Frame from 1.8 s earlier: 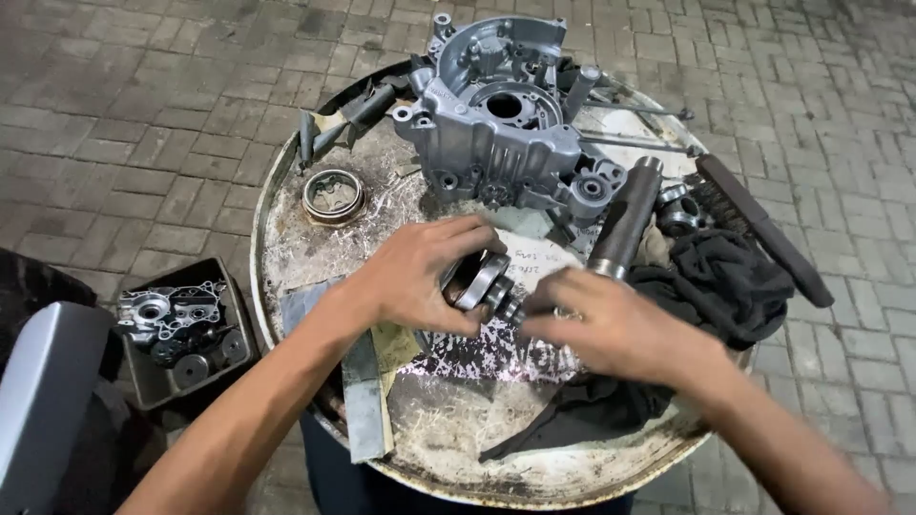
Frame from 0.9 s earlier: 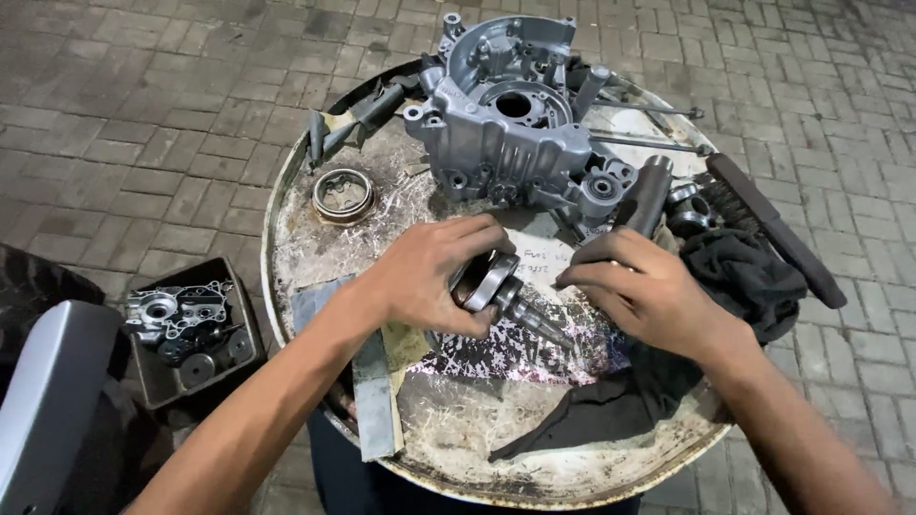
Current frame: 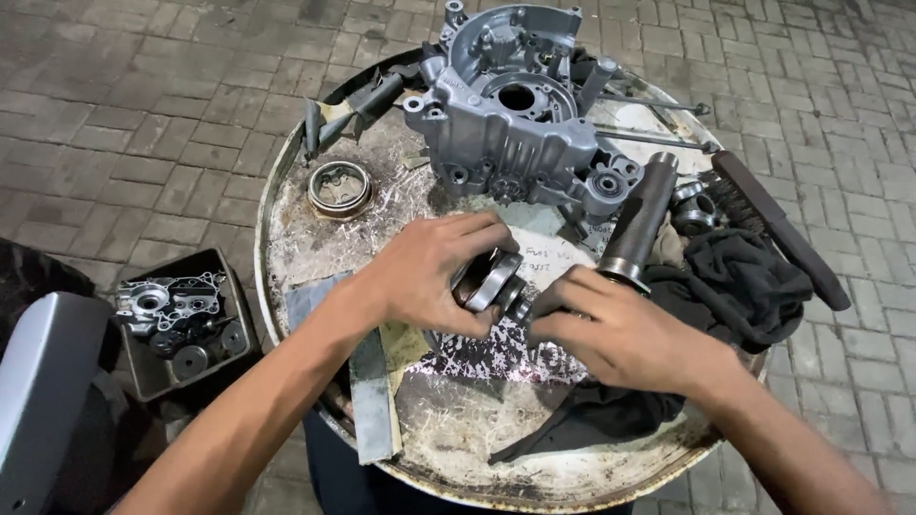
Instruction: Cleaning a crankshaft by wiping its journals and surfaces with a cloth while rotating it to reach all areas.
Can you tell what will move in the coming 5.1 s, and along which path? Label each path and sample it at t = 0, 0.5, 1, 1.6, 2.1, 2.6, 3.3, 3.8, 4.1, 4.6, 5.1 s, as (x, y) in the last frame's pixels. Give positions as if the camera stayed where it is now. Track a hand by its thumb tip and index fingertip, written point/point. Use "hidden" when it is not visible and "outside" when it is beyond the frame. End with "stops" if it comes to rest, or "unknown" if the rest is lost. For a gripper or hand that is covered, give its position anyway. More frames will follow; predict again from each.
small dark gray abrasive cloth: (542, 308) (547, 301) (561, 292) (540, 310) (538, 309) (612, 298) (545, 306) (542, 315) (548, 299) stops
right hand: (560, 333)/(533, 335) (570, 324)/(536, 331) (575, 316)/(549, 320) (557, 334)/(531, 344) (551, 332)/(524, 346) (582, 286)/(561, 287) (572, 326)/(531, 333) (561, 339)/(532, 341) (581, 316)/(540, 324) (567, 316)/(531, 332) (569, 319)/(535, 336)

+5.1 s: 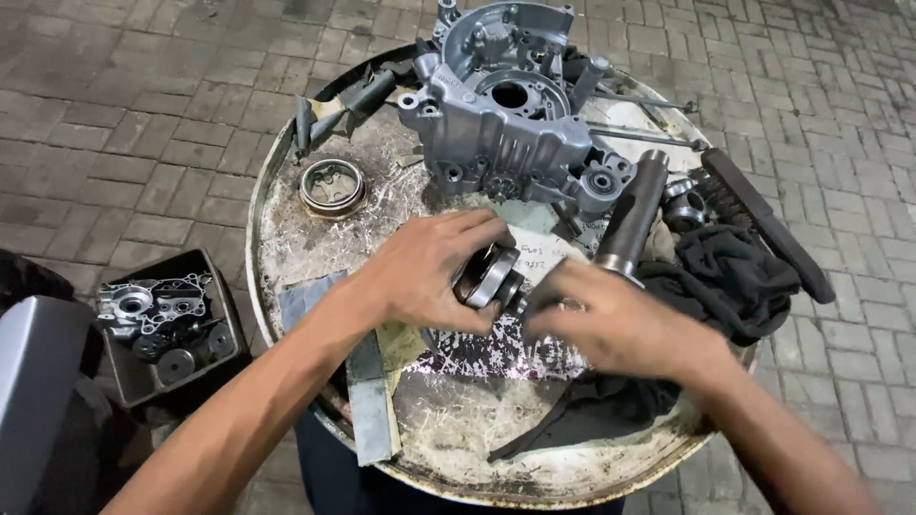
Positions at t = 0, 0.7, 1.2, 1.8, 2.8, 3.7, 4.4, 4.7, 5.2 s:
small dark gray abrasive cloth: (542, 298) (535, 313) (538, 310) (643, 318) (566, 305) (580, 285) (566, 295) (554, 303) (553, 310)
left hand: (495, 329)/(508, 227) (493, 326)/(509, 235) (494, 325)/(508, 232) (505, 310)/(508, 217) (511, 312)/(509, 221) (507, 294)/(511, 213) (506, 303)/(515, 217) stops
right hand: (563, 317)/(530, 334) (559, 336)/(522, 350) (554, 332)/(523, 346) (596, 314)/(595, 297) (553, 335)/(539, 328) (553, 301)/(553, 296) (557, 316)/(543, 307) (548, 330)/(533, 323) (551, 316)/(548, 300)

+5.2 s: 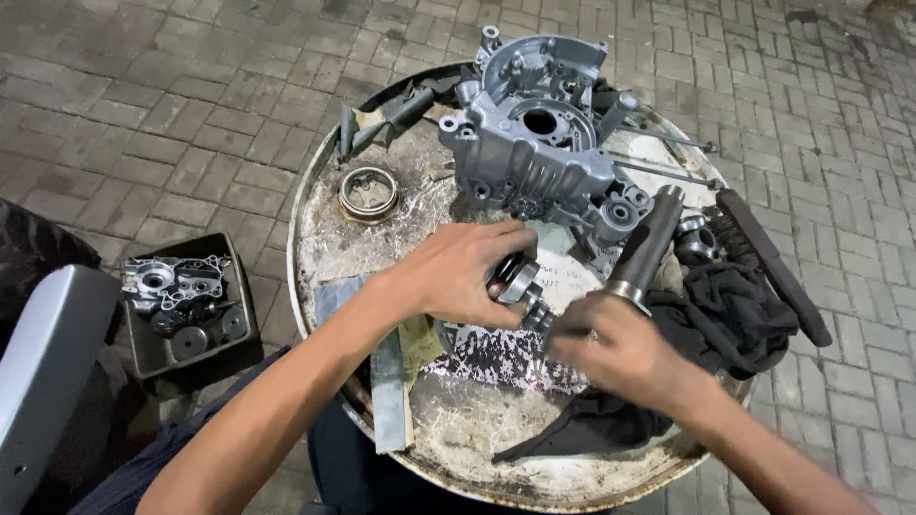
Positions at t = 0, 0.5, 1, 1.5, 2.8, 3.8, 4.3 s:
steel crankshaft with bearing: (517, 282) (515, 285) (517, 282) (514, 285) (499, 307) (503, 300) (504, 302)
small dark gray abrasive cloth: (564, 329) (560, 338) (569, 317) (581, 315) (557, 343) (571, 321) (574, 318)
left hand: (521, 322)/(537, 243) (519, 322)/(537, 247) (525, 325)/(540, 241) (517, 325)/(539, 248) (497, 361)/(522, 270) (512, 340)/(529, 281) (513, 334)/(531, 279)
right hand: (562, 335)/(561, 319) (541, 361)/(539, 355) (557, 331)/(556, 322) (557, 336)/(557, 326) (546, 370)/(534, 357) (566, 344)/(553, 337) (558, 339)/(548, 329)

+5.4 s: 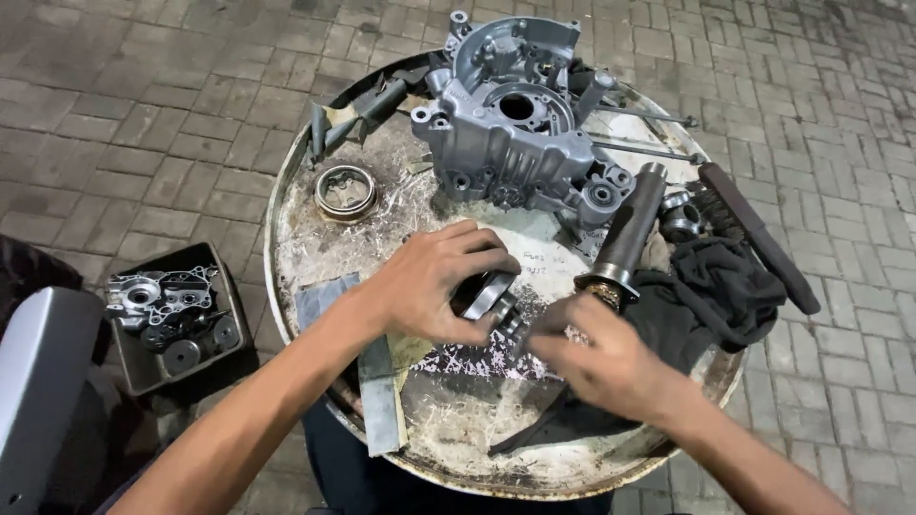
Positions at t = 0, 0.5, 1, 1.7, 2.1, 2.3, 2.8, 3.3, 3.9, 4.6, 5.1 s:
small dark gray abrasive cloth: (548, 323) (554, 316) (564, 309) (545, 325) (552, 336) (549, 327) (550, 325) (548, 326) (569, 326) (549, 363) (544, 360)
right hand: (542, 352)/(525, 349) (545, 333)/(539, 336) (551, 325)/(539, 324) (547, 341)/(534, 343) (544, 352)/(536, 340) (553, 333)/(543, 323) (549, 341)/(541, 336) (541, 345)/(535, 346) (556, 340)/(543, 336) (547, 353)/(550, 320) (527, 405)/(548, 357)

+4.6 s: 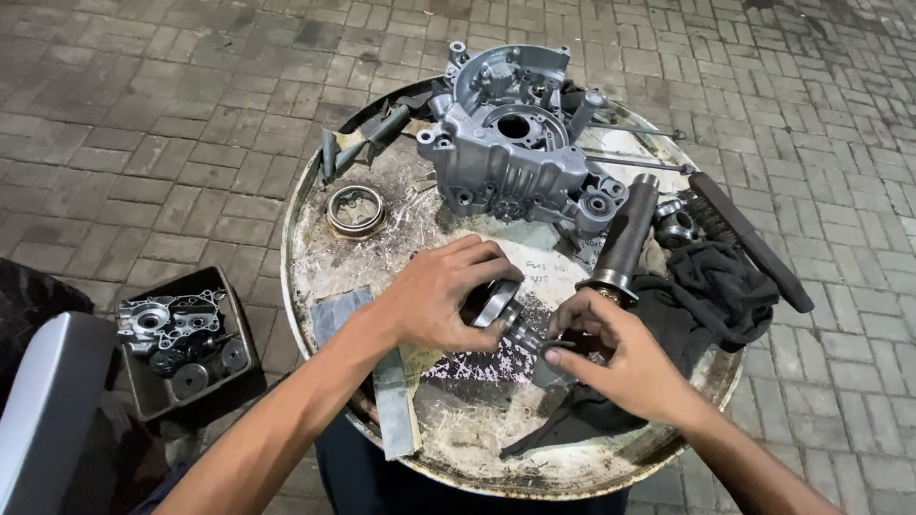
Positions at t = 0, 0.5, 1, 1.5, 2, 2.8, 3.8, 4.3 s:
small dark gray abrasive cloth: (555, 365) (550, 361) (559, 339) (551, 343) (551, 336) (561, 334) (558, 331) (559, 325)
left hand: (504, 334)/(512, 284) (504, 331)/(518, 268) (504, 331)/(519, 268) (506, 329)/(519, 271) (507, 324)/(519, 265) (509, 327)/(520, 265) (508, 327)/(520, 258) (507, 326)/(522, 256)
right hand: (553, 355)/(554, 324) (535, 406)/(554, 358) (556, 364)/(547, 348) (554, 369)/(536, 361) (554, 354)/(540, 353) (554, 361)/(551, 346) (554, 347)/(544, 347) (559, 339)/(547, 331)

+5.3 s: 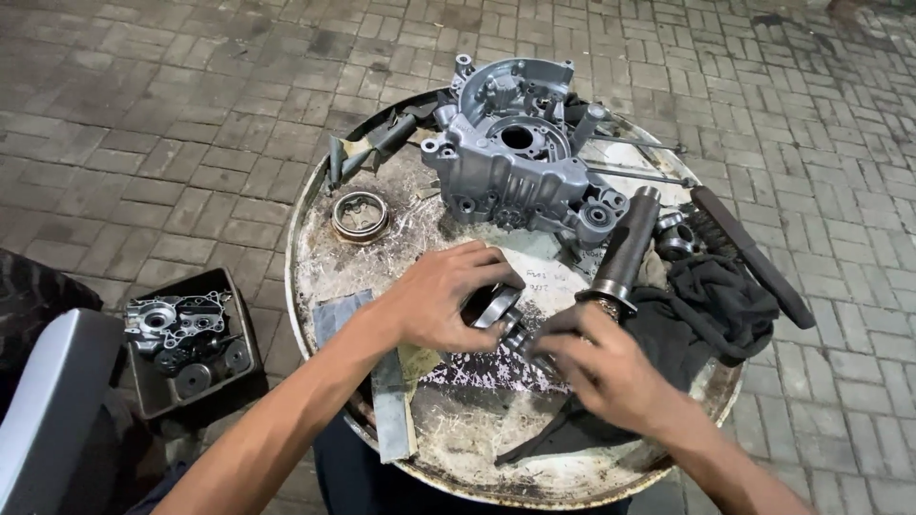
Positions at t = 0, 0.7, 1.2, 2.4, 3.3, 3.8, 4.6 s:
small dark gray abrasive cloth: (552, 332) (549, 329) (543, 334) (550, 333) (534, 344) (539, 331) (594, 348)
left hand: (501, 333)/(519, 272) (501, 333)/(515, 271) (496, 334)/(513, 274) (496, 333)/(513, 269) (496, 332)/(512, 267) (499, 331)/(514, 267) (496, 348)/(506, 294)
right hand: (564, 347)/(535, 348) (546, 344)/(530, 350) (553, 364)/(518, 357) (550, 359)/(533, 355) (545, 371)/(511, 366) (547, 355)/(519, 357) (565, 331)/(547, 328)

